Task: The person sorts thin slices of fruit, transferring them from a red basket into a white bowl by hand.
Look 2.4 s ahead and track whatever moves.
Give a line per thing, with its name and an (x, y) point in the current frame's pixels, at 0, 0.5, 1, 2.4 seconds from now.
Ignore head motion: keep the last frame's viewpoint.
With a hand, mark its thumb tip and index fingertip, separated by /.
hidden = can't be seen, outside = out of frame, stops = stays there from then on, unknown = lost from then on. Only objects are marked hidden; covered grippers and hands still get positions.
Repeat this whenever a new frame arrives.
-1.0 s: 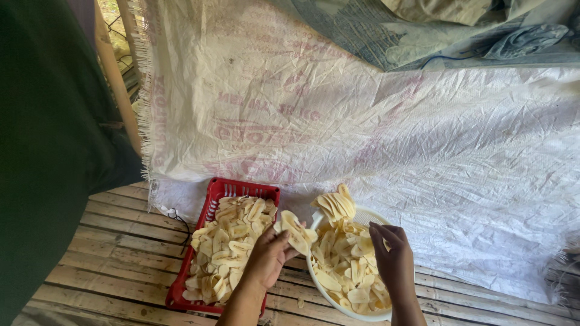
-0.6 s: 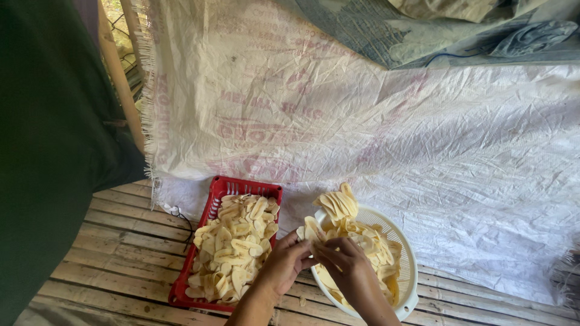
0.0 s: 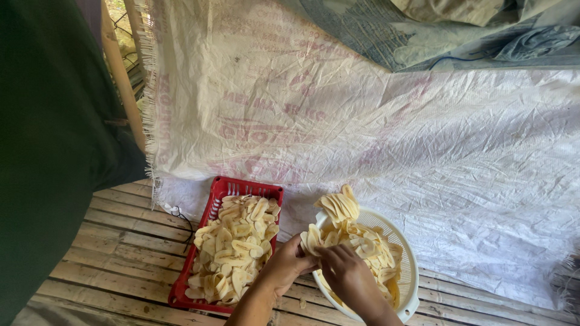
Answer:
small stack of banana slices: (312, 241) (325, 255) (329, 256) (323, 249)
left hand: (318, 257)/(319, 241) (327, 262)/(330, 246) (325, 253)/(334, 251) (333, 252)/(328, 234)
right hand: (321, 264)/(317, 249) (337, 253)/(330, 241) (363, 233)/(359, 228) (337, 245)/(334, 239)

